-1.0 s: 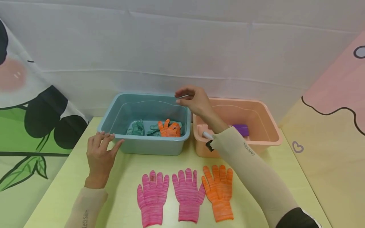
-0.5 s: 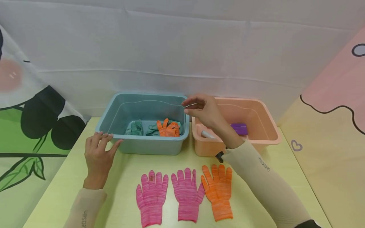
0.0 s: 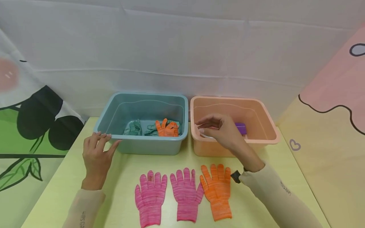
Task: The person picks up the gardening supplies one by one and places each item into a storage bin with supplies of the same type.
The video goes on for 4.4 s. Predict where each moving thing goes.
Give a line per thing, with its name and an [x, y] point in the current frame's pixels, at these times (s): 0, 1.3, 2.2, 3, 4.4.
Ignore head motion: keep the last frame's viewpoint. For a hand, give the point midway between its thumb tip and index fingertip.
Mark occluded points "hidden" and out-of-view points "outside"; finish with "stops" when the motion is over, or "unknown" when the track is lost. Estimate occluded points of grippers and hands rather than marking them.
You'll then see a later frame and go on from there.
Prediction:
right hand: [194, 127] [222, 165] [226, 176] [229, 177] [223, 183]

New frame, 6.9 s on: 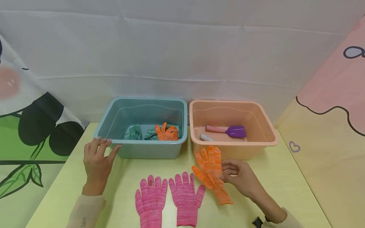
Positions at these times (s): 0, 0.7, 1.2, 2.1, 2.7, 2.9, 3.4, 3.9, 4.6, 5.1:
orange knit glove: [212, 174] [205, 164] [199, 161] [188, 139] [181, 127] [177, 124] [170, 117] [163, 114] [164, 132] [164, 132]
right hand: [213, 169] [207, 160] [202, 154] [193, 134] [183, 121] [180, 118] [173, 110] [165, 106] [166, 103] [173, 110]

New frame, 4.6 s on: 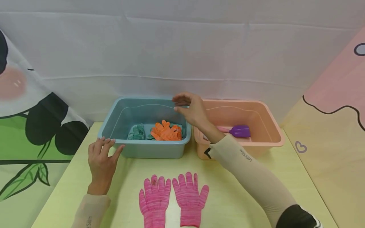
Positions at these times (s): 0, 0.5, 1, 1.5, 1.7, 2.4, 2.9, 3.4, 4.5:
right hand: [169, 104] [176, 111] [186, 133] [196, 158] [199, 166] [203, 184] [207, 191] [207, 193] [204, 194]

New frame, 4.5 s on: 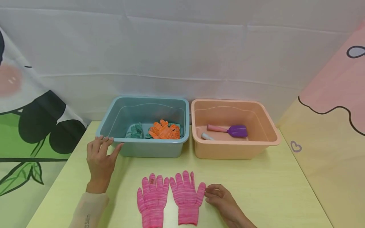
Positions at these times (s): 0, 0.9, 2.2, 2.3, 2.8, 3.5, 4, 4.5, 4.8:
pink knit glove: [187, 197] [186, 197] [191, 195] [191, 195] [192, 196] [199, 189] [197, 180] [195, 172] [191, 167]
right hand: [201, 192] [195, 194] [197, 190] [197, 190] [196, 191] [201, 181] [198, 172] [198, 163] [194, 159]

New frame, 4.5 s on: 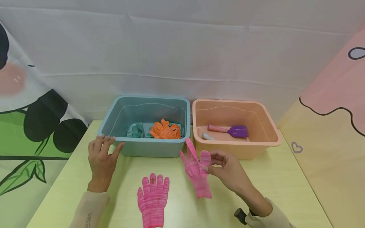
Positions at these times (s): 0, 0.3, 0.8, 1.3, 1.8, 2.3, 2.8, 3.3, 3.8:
pink knit glove: [197, 170] [194, 166] [190, 159] [189, 153] [187, 142] [184, 130] [181, 122] [175, 116] [173, 111]
right hand: [200, 162] [196, 158] [193, 148] [190, 144] [189, 134] [185, 120] [182, 112] [175, 106] [172, 101]

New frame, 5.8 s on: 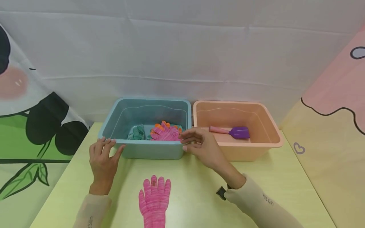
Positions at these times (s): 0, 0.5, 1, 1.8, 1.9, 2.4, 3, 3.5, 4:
pink knit glove with stained finger: [155, 202] [155, 202] [155, 202] [155, 202] [155, 202] [155, 202] [153, 204] [151, 204] [147, 207]
right hand: [177, 141] [176, 162] [170, 180] [168, 192] [168, 192] [168, 190] [165, 190] [162, 190] [157, 191]

